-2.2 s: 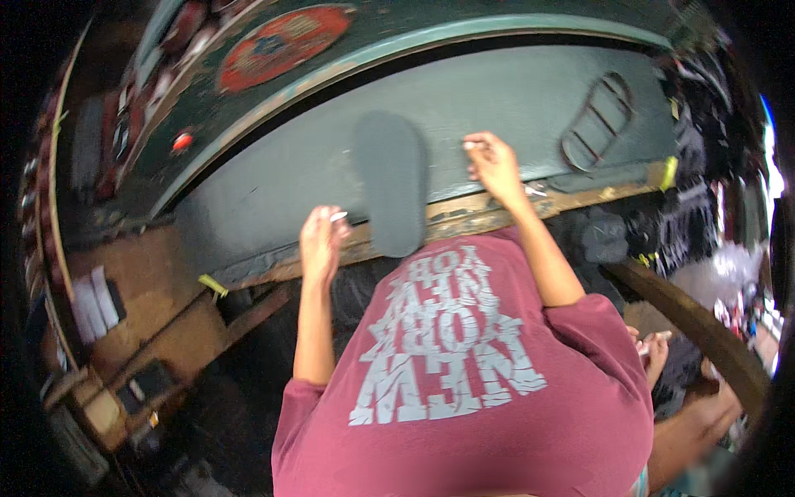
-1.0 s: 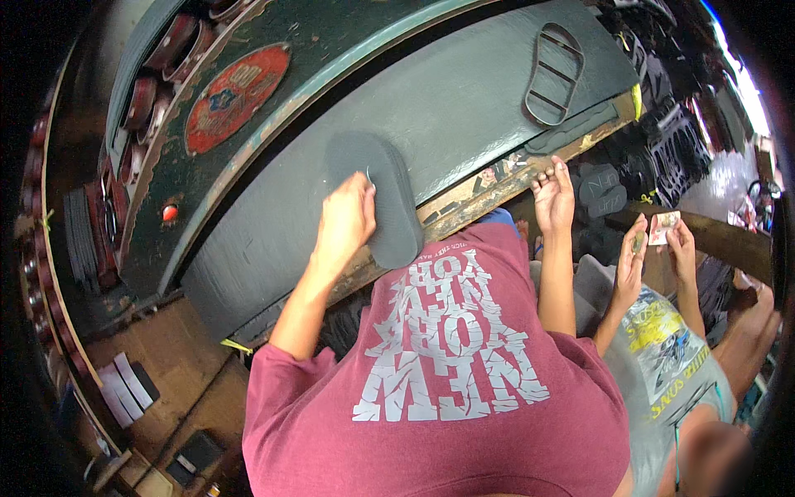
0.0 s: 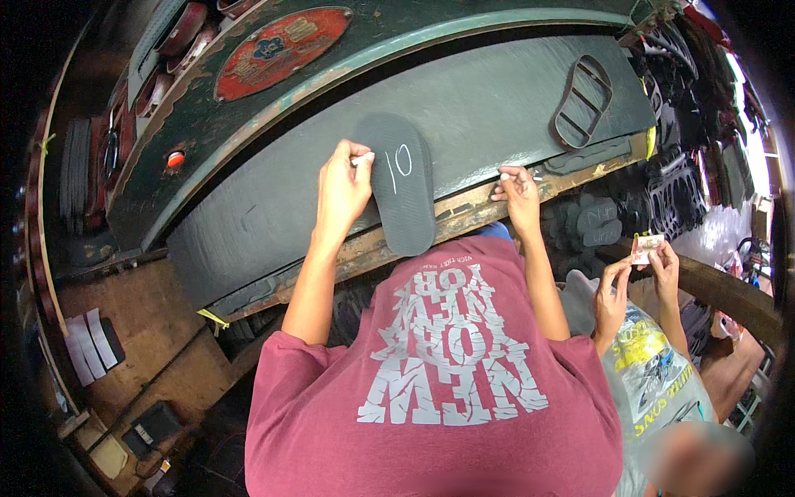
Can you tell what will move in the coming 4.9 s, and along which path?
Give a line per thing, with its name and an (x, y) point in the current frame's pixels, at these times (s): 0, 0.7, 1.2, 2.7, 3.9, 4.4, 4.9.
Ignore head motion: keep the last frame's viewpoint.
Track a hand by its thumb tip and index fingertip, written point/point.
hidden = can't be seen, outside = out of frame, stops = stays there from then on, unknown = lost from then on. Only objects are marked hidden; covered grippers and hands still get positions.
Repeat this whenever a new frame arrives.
stack of dark gray sandal soles: (400, 183) (400, 183) (400, 183) (400, 183) (400, 183) (398, 180) (191, 56)
small white chalk piece: (361, 159) (373, 174) hidden hidden hidden hidden (378, 235)
pale pink banknote: (647, 248) (647, 248) (647, 248) (647, 248) (543, 120) (505, 122) (551, 119)
left hand: (371, 154)/(365, 156) (380, 171)/(373, 174) (399, 200)/(389, 201) (375, 242)/(375, 239) (371, 238)/(371, 234) (417, 220)/(385, 210) (120, 194)/(147, 149)
right hand: (502, 173)/(499, 169) (502, 171)/(497, 167) (503, 171)/(498, 167) (520, 182)/(522, 174) (511, 139)/(523, 130) (514, 150)/(520, 135) (533, 160)/(535, 157)

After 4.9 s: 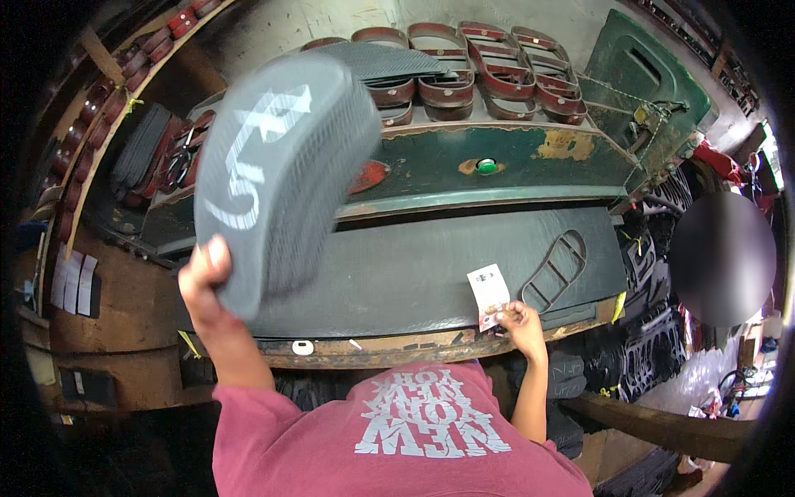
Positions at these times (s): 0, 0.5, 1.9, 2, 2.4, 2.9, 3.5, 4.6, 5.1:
stack of dark gray sandal soles: (280, 174) (366, 46) (366, 54) stops
sole-shaped metal cutting die: (553, 271) (553, 271) (193, 185) (185, 143) (234, 106) hidden hidden hidden hidden
pale pink banknote: (491, 296) (526, 308) (518, 297) (490, 296) (429, 308) (405, 315) (405, 367) (331, 381) (349, 350)
left hand: (201, 232)/(224, 208) (356, 27)/(357, 42) (176, 231)/(197, 227) (174, 168)/(184, 162) (233, 119)/(233, 123) (348, 311)/(360, 300) (399, 366)/(395, 344) (348, 372)/(335, 357) (361, 355)/(343, 337)
right hand: (498, 317)/(501, 315) (527, 333)/(531, 331) (508, 318)/(508, 313) (481, 317)/(481, 313) (435, 330)/(436, 323) (405, 340)/(406, 332) (432, 353)/(414, 349) (386, 344)/(383, 355) (361, 331)/(359, 333)

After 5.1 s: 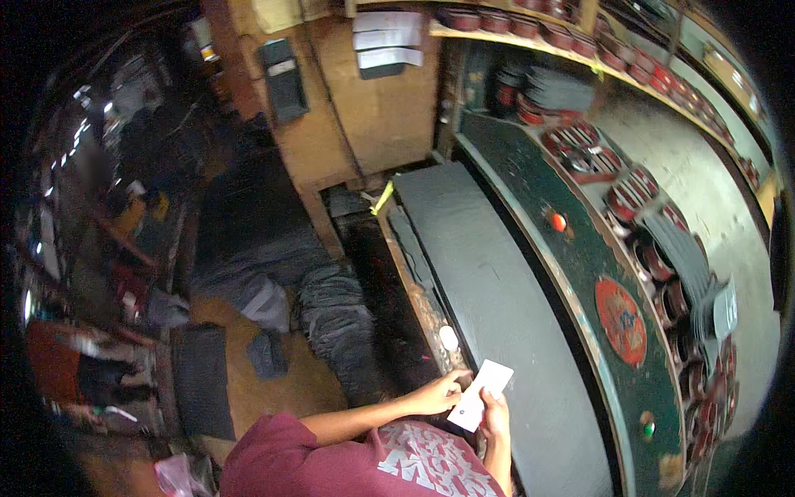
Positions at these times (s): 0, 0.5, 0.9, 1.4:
pale pink banknote: (481, 395) (497, 395) (432, 418) (435, 433)
left hand: (461, 396)/(470, 373) (444, 395)/(451, 388) (384, 409)/(392, 401) (348, 378)/(360, 372)
right hand: (484, 388)/(478, 385) (508, 385)/(495, 380) (430, 412)/(423, 396) (438, 419)/(427, 412)

